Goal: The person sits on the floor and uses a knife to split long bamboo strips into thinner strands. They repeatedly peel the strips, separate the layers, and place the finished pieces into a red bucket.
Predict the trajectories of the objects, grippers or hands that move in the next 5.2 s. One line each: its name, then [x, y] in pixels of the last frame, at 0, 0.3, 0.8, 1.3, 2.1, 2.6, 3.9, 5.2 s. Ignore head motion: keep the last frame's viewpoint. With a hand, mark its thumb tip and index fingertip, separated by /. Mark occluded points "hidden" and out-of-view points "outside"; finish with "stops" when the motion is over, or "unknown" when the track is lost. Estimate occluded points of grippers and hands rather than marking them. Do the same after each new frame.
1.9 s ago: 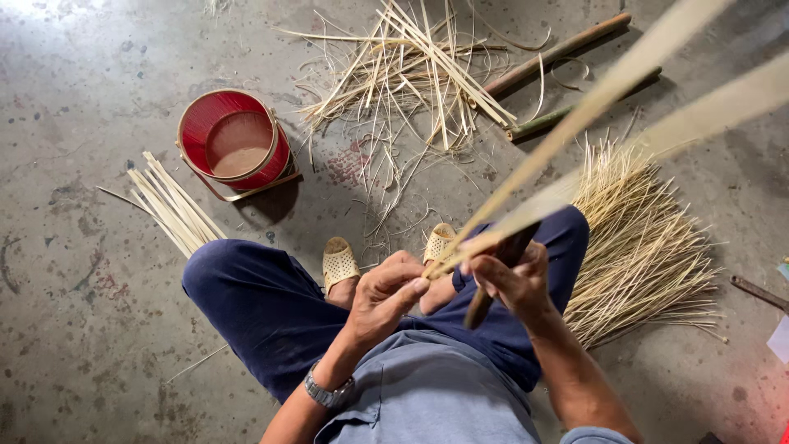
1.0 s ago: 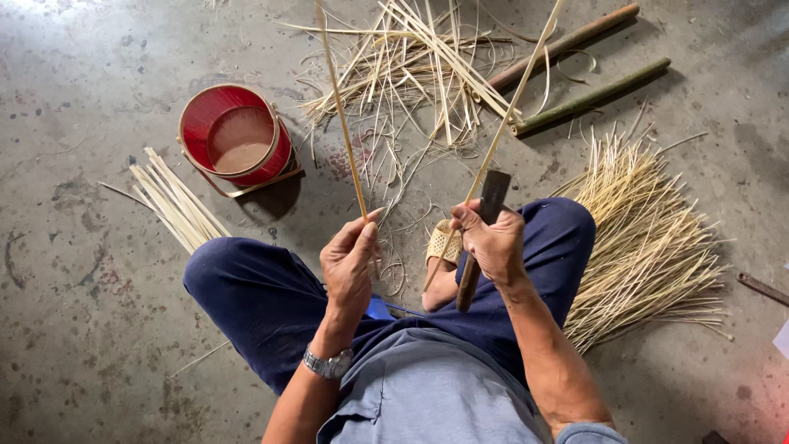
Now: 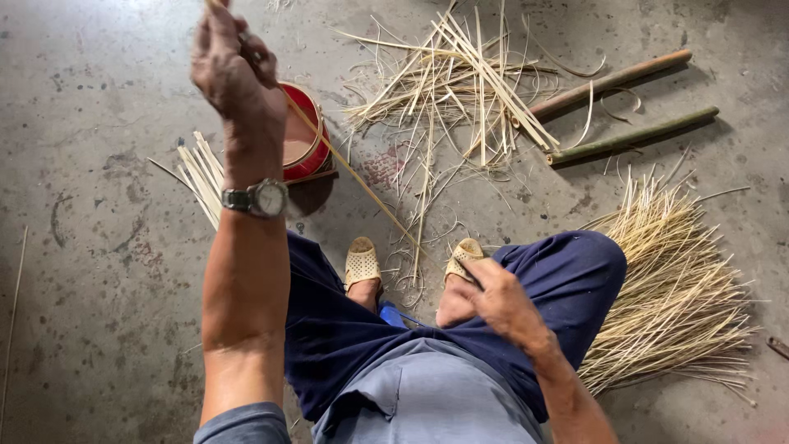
dark-bladed knife with wooden handle: [476, 276] [528, 283] [522, 293] [510, 309] [521, 335] [520, 341] [513, 324] [521, 303]
long thin bamboo strip: [323, 138] [423, 215] [444, 260] [466, 295] [440, 280] [438, 285] [471, 303] [519, 297]
left hand: [218, 14]/[230, 10] [403, 197]/[417, 186] [481, 294]/[486, 265] [479, 305]/[483, 281] [480, 325]/[485, 301] [479, 332]/[486, 309] [476, 313]/[479, 282] [468, 300]/[468, 281]
right hand: [461, 280]/[463, 258] [522, 249]/[504, 245] [512, 299]/[506, 278] [499, 319]/[490, 295] [500, 348]/[489, 315] [496, 355]/[490, 324] [487, 323]/[489, 316] [501, 306]/[498, 291]

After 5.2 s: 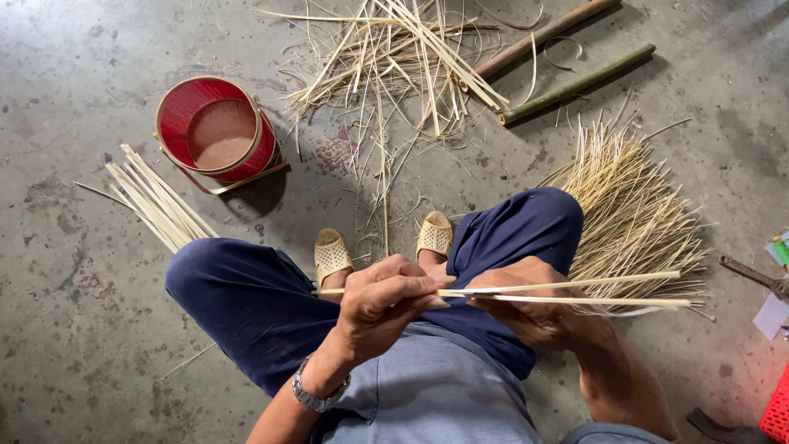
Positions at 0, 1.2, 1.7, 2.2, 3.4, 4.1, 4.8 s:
dark-bladed knife with wooden handle: [496, 297] [496, 281] [490, 281] [498, 268] [474, 269] [445, 272] [480, 255]
long thin bamboo strip: [493, 292] [531, 275] [532, 276] [544, 260] [580, 252] [592, 239] [501, 114]
left hand: [442, 303]/[439, 285] [433, 295]/[432, 261] [434, 289]/[435, 270] [420, 285]/[419, 263] [424, 282]/[424, 265] [425, 284]/[429, 266] [440, 267]/[444, 255]
right hand: [476, 303]/[471, 288] [480, 293]/[479, 289] [472, 292]/[472, 290] [481, 282]/[469, 273] [459, 283]/[456, 277] [441, 286]/[431, 278] [456, 242]/[456, 236]

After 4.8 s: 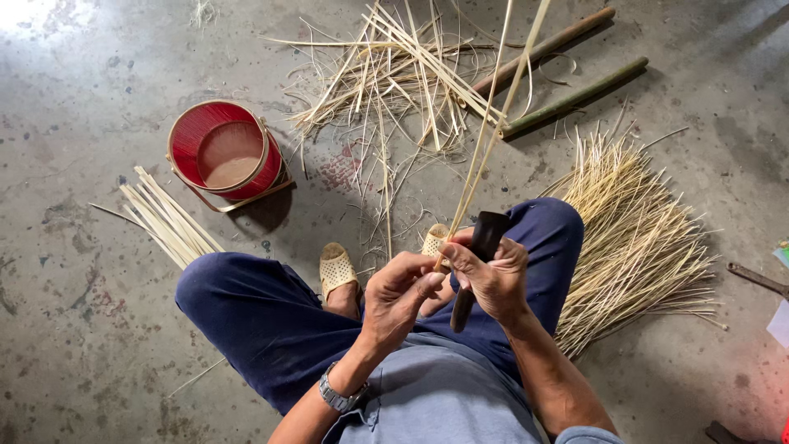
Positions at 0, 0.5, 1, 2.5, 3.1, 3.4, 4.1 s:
dark-bladed knife with wooden handle: [476, 265] [470, 269] [474, 267] [479, 253] [455, 244] [451, 241] [448, 287]
long thin bamboo strip: [491, 130] [486, 138] [511, 145] [463, 170] [430, 177] [412, 185] [342, 146]
left hand: [437, 278]/[440, 266] [428, 267]/[429, 271] [415, 259]/[420, 261] [401, 253]/[414, 247] [418, 265]/[426, 256] [415, 257]/[424, 255] [397, 236]/[405, 227]
right hand: [452, 253]/[451, 247] [444, 249]/[444, 248] [448, 246]/[449, 246] [451, 219]/[448, 216] [418, 208]/[420, 209] [420, 202]/[417, 207] [420, 265]/[416, 262]

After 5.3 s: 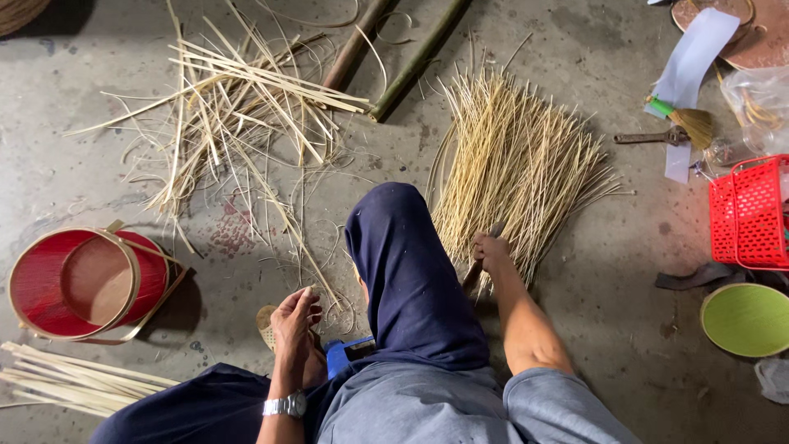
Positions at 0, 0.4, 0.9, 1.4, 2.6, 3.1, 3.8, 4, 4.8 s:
dark-bladed knife with wooden handle: [483, 257] [495, 261] [397, 303] [360, 303] [368, 317] [350, 351] [452, 396] [438, 432] outside
long thin bamboo strip: [290, 228] [290, 228] [290, 228] [262, 224] [293, 175] outside outside outside outside
left hand: [307, 290]/[313, 289] [303, 277]/[309, 280] [316, 297]/[311, 300] [331, 289]/[320, 293] [316, 320]/[312, 308] outside/[208, 440] outside outside outside
right hand: [466, 222]/[469, 222] [477, 215]/[477, 221] [372, 257]/[358, 267] [335, 288]/[328, 295] [329, 280]/[318, 261] [321, 359]/[325, 362] [428, 377]/[401, 367] [419, 435]/[400, 426] outside

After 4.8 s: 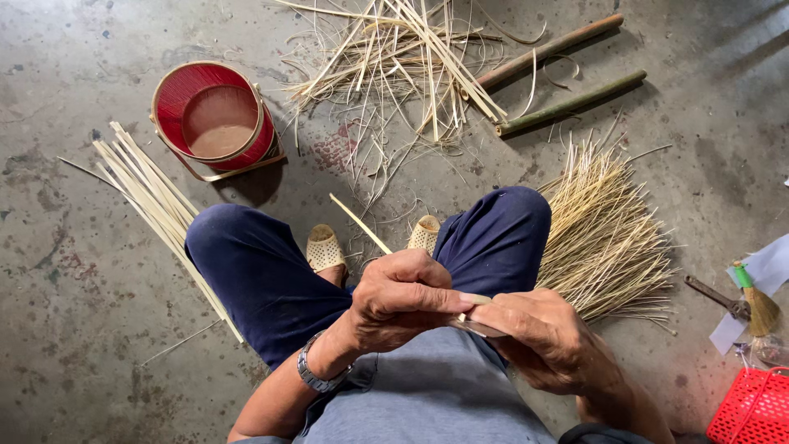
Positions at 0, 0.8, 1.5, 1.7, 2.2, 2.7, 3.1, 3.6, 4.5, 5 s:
dark-bladed knife with wooden handle: [499, 328] [514, 348] [501, 340] [501, 340] [509, 342] [510, 331] [502, 330] [523, 315] [501, 314] [535, 308]
long thin bamboo strip: [394, 257] [393, 261] [398, 264] [399, 263] [389, 262] [410, 295] [429, 300] [458, 299] [489, 310] [523, 305]
left hand: [463, 329]/[469, 301] [454, 352]/[466, 330] [460, 339]/[468, 314] [461, 338]/[469, 313] [460, 337]/[467, 315] [430, 314]/[434, 282] [458, 326]/[468, 290] [444, 304]/[447, 280] [466, 311]/[471, 280] [424, 297]/[422, 277]
right hand: [481, 334]/[476, 314] [485, 365]/[473, 335] [481, 353]/[473, 324] [481, 353]/[472, 324] [484, 353]/[474, 327] [492, 335]/[487, 310] [484, 331]/[473, 311] [503, 317]/[500, 307] [498, 315]/[491, 305] [514, 311]/[513, 304]

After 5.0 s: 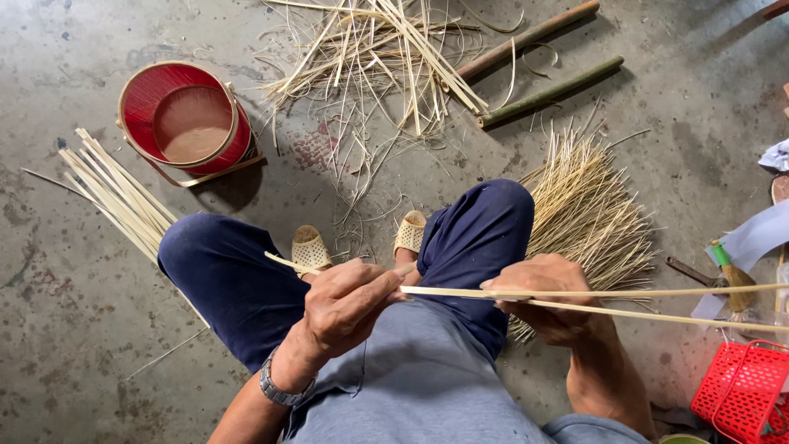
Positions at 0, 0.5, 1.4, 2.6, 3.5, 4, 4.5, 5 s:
dark-bladed knife with wooden handle: [518, 297] [490, 298] [488, 293] [494, 289] [483, 285] [474, 275] [426, 295] [424, 285]
long thin bamboo strip: [505, 295] [511, 295] [527, 289] [557, 285] [568, 272] [579, 254] [545, 170] [427, 110]
left hand: [406, 292]/[403, 272] [446, 303]/[444, 277] [436, 300]/[434, 276] [414, 293]/[414, 262] [416, 297]/[415, 279] [404, 298]/[407, 276] [434, 250]/[460, 232] [422, 167]/[428, 171]
right hand: [497, 301]/[496, 295] [467, 302]/[463, 296] [463, 297]/[463, 290] [470, 295]/[468, 291] [459, 296]/[459, 290] [458, 289]/[453, 279] [429, 310]/[424, 304] [422, 300]/[419, 301]

